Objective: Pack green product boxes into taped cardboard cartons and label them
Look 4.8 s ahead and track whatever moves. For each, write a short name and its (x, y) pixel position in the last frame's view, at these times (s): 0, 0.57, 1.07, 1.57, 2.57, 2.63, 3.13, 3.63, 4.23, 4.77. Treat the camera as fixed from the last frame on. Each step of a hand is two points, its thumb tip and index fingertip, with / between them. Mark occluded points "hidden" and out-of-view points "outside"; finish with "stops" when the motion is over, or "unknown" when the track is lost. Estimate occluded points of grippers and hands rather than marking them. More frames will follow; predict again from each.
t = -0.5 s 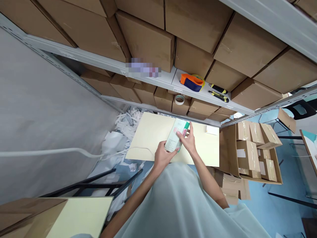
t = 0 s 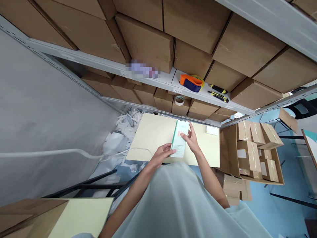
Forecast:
green product box: (180, 138) (178, 135) (179, 139) (178, 137) (181, 138) (182, 139) (181, 139) (189, 140) (169, 153) (150, 134)
left hand: (177, 150)/(176, 145) (177, 149)/(170, 142) (178, 155)/(176, 147) (178, 152)/(170, 143) (181, 153)/(175, 144) (180, 153)/(177, 146) (183, 153)/(175, 145) (182, 147)/(181, 149) (154, 147)/(159, 149) (130, 142)/(135, 143)

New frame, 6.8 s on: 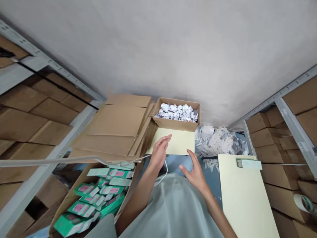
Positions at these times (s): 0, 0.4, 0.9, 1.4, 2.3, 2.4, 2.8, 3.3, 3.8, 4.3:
brown cardboard carton: (121, 116) (121, 116) (121, 118) (111, 113) (240, 165) (249, 174) (267, 204) (267, 214) (284, 218) (285, 224)
left hand: (171, 139)/(169, 139) (108, 139)/(108, 139) (106, 132)/(105, 136) (95, 125)/(96, 127) (213, 158)/(215, 153) (227, 164)/(227, 158) (247, 176)/(248, 172) (256, 177)/(261, 176) (280, 185)/(276, 185) (290, 200)/(284, 196)
right hand: (180, 166)/(186, 150) (132, 147)/(137, 140) (119, 132)/(125, 133) (108, 133)/(122, 132) (280, 218)/(286, 219) outside outside outside outside outside

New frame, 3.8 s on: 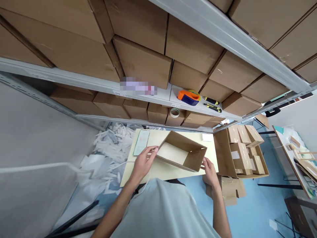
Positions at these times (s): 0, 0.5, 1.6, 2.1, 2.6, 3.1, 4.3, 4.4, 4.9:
left hand: (157, 151)/(159, 148) (167, 151)/(166, 150) (174, 156)/(167, 138) (172, 154)/(172, 152) (170, 153)/(170, 153) (169, 152)/(170, 153) (186, 119)/(188, 116) (188, 111)/(190, 108) (190, 118)/(192, 115)
right hand: (202, 159)/(198, 159) (203, 158)/(201, 158) (197, 152)/(203, 139) (201, 152)/(200, 151) (201, 151)/(200, 152) (201, 150)/(199, 151) (196, 117)/(196, 112) (195, 109)/(195, 103) (191, 103)/(189, 96)

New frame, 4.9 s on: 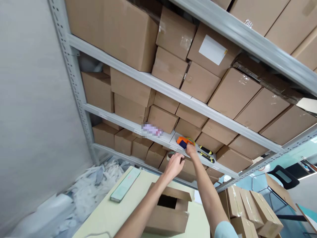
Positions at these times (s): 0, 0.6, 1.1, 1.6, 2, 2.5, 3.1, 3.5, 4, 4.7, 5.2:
brown cardboard carton: (169, 208) (169, 208) (169, 208) (169, 208) (169, 208) (169, 208) (169, 208) (169, 208) (169, 208) (162, 203) (167, 202)
orange and blue tape dispenser: (185, 143) (177, 175) (175, 188) (166, 197) (169, 197) (169, 201) (177, 200) (171, 195) (165, 195) (165, 197) (170, 199)
left hand: (182, 161)/(184, 158) (166, 194)/(169, 189) (164, 207)/(168, 203) (156, 191)/(160, 180) (156, 194)/(161, 193) (158, 195)/(160, 202) (150, 193)/(149, 201) (148, 192)/(148, 199) (146, 196)/(142, 202) (145, 201)/(144, 200) (152, 196)/(149, 197)
right hand: (186, 149)/(187, 143) (173, 186)/(174, 181) (168, 199)/(165, 197) (160, 222)/(164, 210) (173, 216)/(172, 215) (169, 228)/(175, 223) (180, 211)/(185, 211) (175, 201)/(179, 205) (166, 203)/(174, 207) (162, 207)/(171, 209) (166, 210)/(175, 214)

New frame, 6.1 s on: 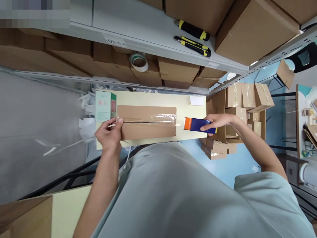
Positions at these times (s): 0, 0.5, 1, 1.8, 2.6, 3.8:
brown cardboard carton: (147, 122) (147, 122) (147, 121) (140, 125) (145, 121) (146, 121)
orange and blue tape dispenser: (200, 126) (195, 123) (196, 119) (124, 1) (131, 15) (131, 15)
left hand: (122, 120)/(117, 118) (121, 119)/(117, 118) (123, 119)/(113, 113) (132, 53)/(134, 32) (139, 124)/(120, 112) (134, 119)/(108, 108)
right hand: (200, 132)/(208, 133) (192, 130)/(201, 131) (191, 126)/(193, 124) (135, 26)/(135, 21) (171, 127)/(178, 115) (171, 118)/(183, 111)

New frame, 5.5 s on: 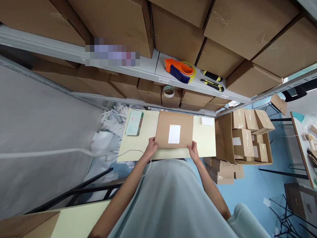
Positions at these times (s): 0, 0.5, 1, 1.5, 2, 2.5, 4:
brown cardboard carton: (174, 130) (173, 129) (173, 126) (173, 130) (173, 131) (173, 131) (94, 220)
left hand: (158, 142)/(157, 137) (158, 122)/(155, 120) unknown
right hand: (187, 143)/(189, 141) (191, 127)/(190, 128) (197, 134)/(191, 134) (194, 134)/(196, 140) (194, 132)/(199, 129) (145, 122)/(149, 112) (105, 199)/(117, 193)

